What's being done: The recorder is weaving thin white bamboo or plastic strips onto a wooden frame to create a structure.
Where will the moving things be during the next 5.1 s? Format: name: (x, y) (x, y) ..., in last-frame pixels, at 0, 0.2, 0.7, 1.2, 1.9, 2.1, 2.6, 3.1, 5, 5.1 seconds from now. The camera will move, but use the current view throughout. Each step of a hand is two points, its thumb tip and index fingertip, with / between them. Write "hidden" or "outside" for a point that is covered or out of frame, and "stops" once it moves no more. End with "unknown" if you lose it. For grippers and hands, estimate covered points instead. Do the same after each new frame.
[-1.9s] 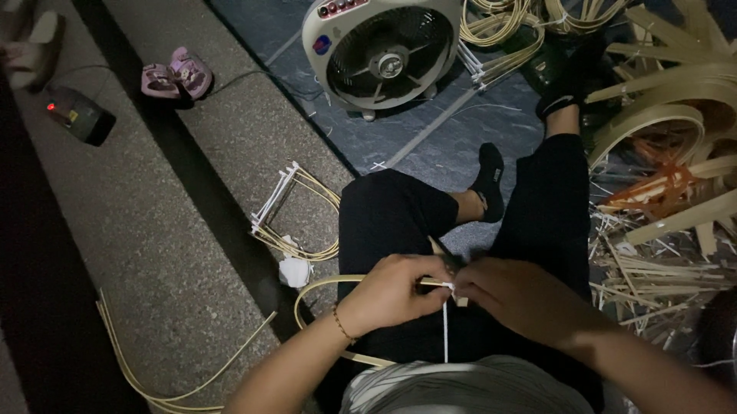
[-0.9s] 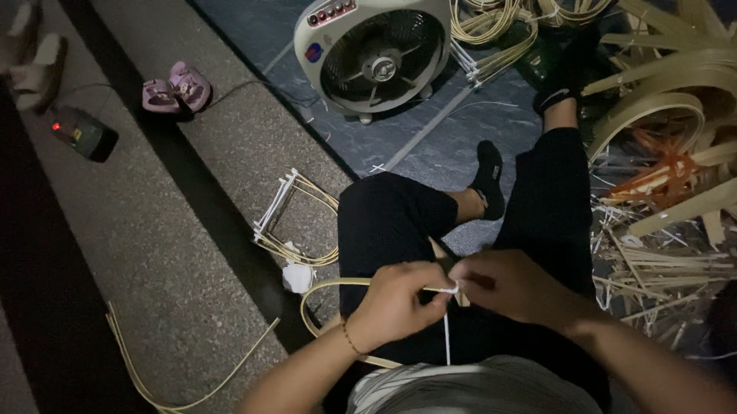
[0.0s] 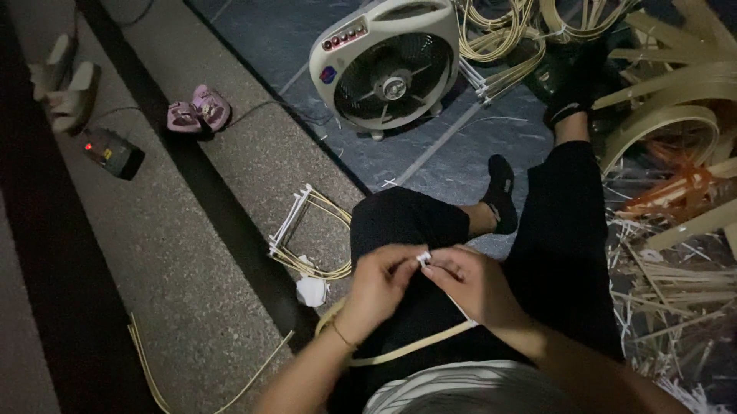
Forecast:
U-shaped bamboo frame with white crossbar: (346, 361) (324, 331) (319, 326) (433, 354) (424, 308) (359, 236) (326, 253) (326, 253) hidden hidden
long curved bamboo strip: (236, 398) (236, 398) (236, 398) (236, 398) (236, 398) (236, 398) (236, 398) outside hidden (515, 299)
left hand: (414, 263)/(422, 249) (424, 272)/(436, 257) (427, 279)/(441, 264) (373, 227)/(380, 207) (344, 249)/(351, 246) (283, 239)/(282, 230) (205, 273)/(209, 267) (233, 330)/(225, 319) unknown
right hand: (425, 272)/(423, 262) (435, 272)/(435, 265) (451, 285)/(451, 295) (530, 203)/(489, 198) (500, 183)/(485, 178) (525, 188)/(516, 182) (525, 205)/(530, 201) (520, 198)/(521, 208) (634, 286)/(639, 280) (634, 282)/(635, 275)

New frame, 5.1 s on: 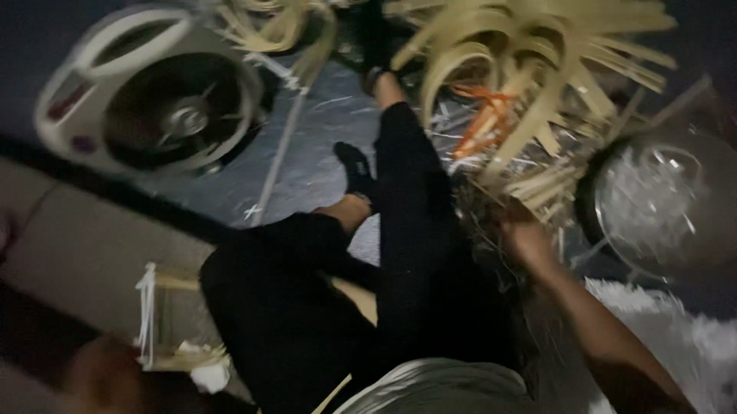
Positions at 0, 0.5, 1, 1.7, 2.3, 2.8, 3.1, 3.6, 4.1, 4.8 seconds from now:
long curved bamboo strip: (334, 393) outside outside outside outside outside outside (185, 409) outside outside
short bamboo crossbar stick: hidden (320, 321) (295, 283) (307, 289) (304, 355) (326, 365) (323, 367) (322, 363) (315, 354) (310, 390)
left hand: (190, 364)/(186, 349) (282, 361)/(259, 333) (264, 373)/(252, 351) (171, 400)/(149, 371) (184, 386)/(184, 364) (264, 362)/(266, 350) (266, 360)/(270, 348) (282, 327)/(272, 325) (275, 318)/(265, 313) (277, 345)/(268, 346)
right hand: (504, 218)/(503, 211) (322, 328)/(311, 322) (315, 322)/(306, 311) (303, 246)/(307, 270) (288, 356)/(300, 361) (308, 359)/(309, 361) (302, 362)/(307, 365) (466, 282)/(454, 267) (570, 356)/(573, 350) (539, 293)/(535, 291)

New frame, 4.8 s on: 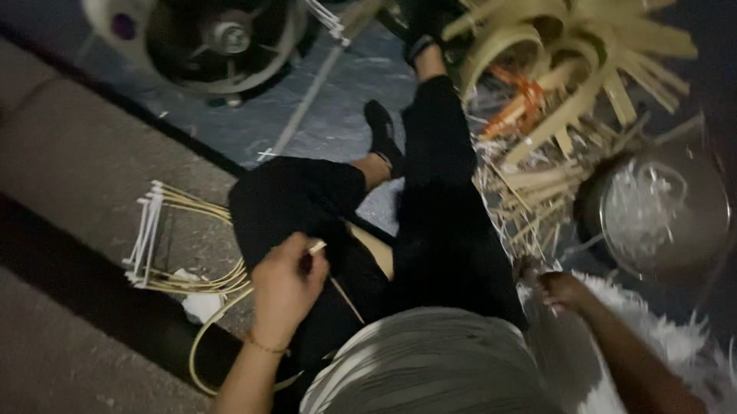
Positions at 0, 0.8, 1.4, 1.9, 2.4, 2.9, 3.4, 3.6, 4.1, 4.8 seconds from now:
long curved bamboo strip: (193, 356) (201, 375) (204, 366) (201, 361) (195, 360) (198, 360) (197, 364) (199, 361) (204, 362) (199, 358)
thin white wrapping strip: (541, 293) (405, 277) (361, 78) (344, 149) (372, 184) (386, 193) (388, 195) (390, 194) (359, 183) (374, 166)
left hand: (320, 252)/(311, 250) (339, 262)/(341, 251) (344, 263)/(342, 252) (343, 258)/(342, 249) (337, 253)/(334, 246) (342, 252)/(331, 244) (341, 248)/(341, 245) (339, 256)/(337, 252) (345, 261)/(342, 251) (340, 264)/(341, 251)
right hand: (546, 280)/(541, 278) (361, 219)/(362, 218) outside (349, 222)/(355, 237) (356, 239)/(350, 222) (356, 260)/(354, 253) (356, 259)/(353, 251) (355, 257)/(352, 248) (345, 229)/(341, 225) (349, 235)/(346, 252)

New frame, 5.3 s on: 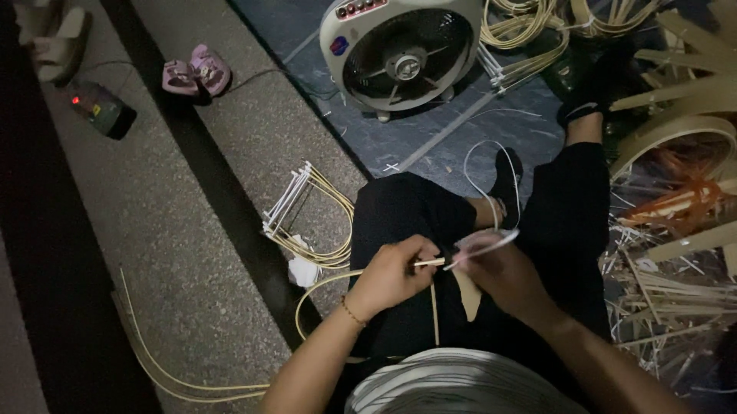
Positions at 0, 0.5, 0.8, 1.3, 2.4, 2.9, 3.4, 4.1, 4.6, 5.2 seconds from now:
thin white wrapping strip: (497, 230) (500, 237) (498, 226) (498, 214) (499, 210) (507, 223) (527, 232) (455, 202) (491, 232) (493, 240)
left hand: (431, 268)/(433, 253) (435, 272)/(434, 254) (436, 276)/(434, 268) (434, 274)/(440, 263) (431, 271)/(433, 265) (433, 271)/(436, 264) (440, 270)/(433, 267) (444, 288)/(437, 276) (436, 269)/(428, 266) (427, 273)/(429, 267)
right hand: (467, 258)/(462, 253) (455, 282)/(451, 274) (449, 265)/(450, 262) (444, 272)/(448, 258) (439, 269)/(435, 252) (449, 268)/(449, 272) (452, 288)/(461, 289) (435, 269)/(435, 274) (442, 295)/(435, 290) (440, 311)/(441, 306)

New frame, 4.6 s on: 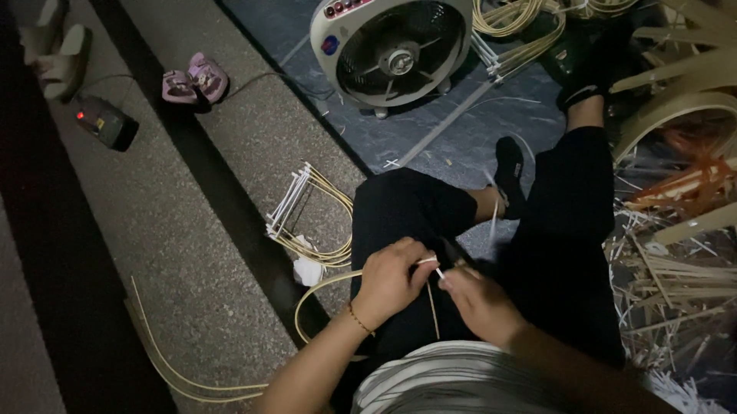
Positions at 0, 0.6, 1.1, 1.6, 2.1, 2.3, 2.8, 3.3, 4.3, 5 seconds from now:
short bamboo crossbar stick: (433, 306) (433, 306) (439, 312) (446, 316) (436, 308) (436, 306) (443, 309) (434, 303) (435, 305) (437, 311)
thin white wrapping strip: (493, 224) (495, 232) (483, 220) (499, 210) (488, 231) (490, 236) (482, 210) (486, 217) (533, 290) (577, 283)
left hand: (437, 265)/(429, 262) (428, 268)/(431, 263) (431, 284)/(437, 274) (439, 294)/(449, 281) (429, 276)/(431, 269) (435, 269)/(430, 266) (438, 281)/(434, 275) (422, 264)/(421, 258) (433, 269)/(417, 264) (436, 280)/(419, 273)
right hand: (446, 290)/(439, 285) (445, 306)/(445, 301) (450, 286)/(455, 294) (446, 264)/(462, 265) (451, 293)/(449, 290) (451, 300)/(454, 295) (441, 266)/(448, 262) (435, 274)/(439, 266) (506, 292)/(513, 301) (447, 258)/(460, 282)

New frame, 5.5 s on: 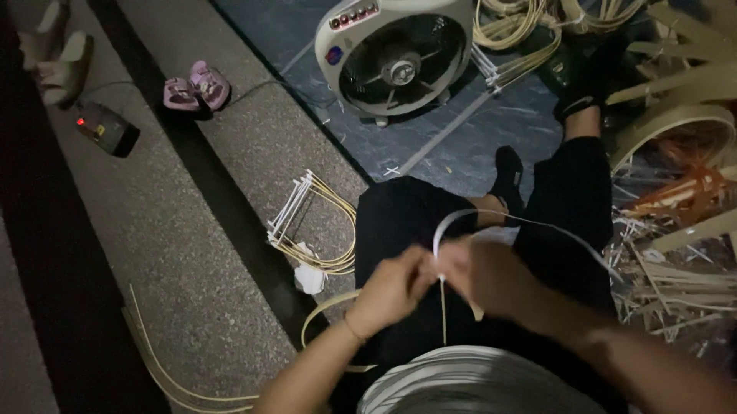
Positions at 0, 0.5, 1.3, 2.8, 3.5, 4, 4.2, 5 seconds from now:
long curved bamboo strip: (304, 331) (302, 319) (311, 323) (349, 366) (311, 359) (321, 374) (330, 373) (319, 375)
short bamboo crossbar stick: (444, 313) (439, 309) (446, 312) (468, 302) (465, 311) (453, 301) (449, 297) (446, 294)
thin white wrapping strip: (507, 216) (457, 317) (475, 228) (476, 324) (428, 254) (426, 270) (407, 289) (434, 275)
left hand: (433, 279)/(434, 271) (428, 268)/(424, 260) (438, 277)/(430, 263) (427, 282)/(437, 273) (407, 278)/(406, 277) (407, 271)/(402, 267) (412, 281)/(408, 276) (412, 290)/(404, 289)
right hand: (438, 272)/(438, 272) (455, 329)/(457, 332) (495, 212)/(506, 216) (438, 286)/(431, 299) (451, 246)/(440, 271) (442, 289)/(435, 302) (415, 304)/(402, 311) (458, 292)/(458, 304)

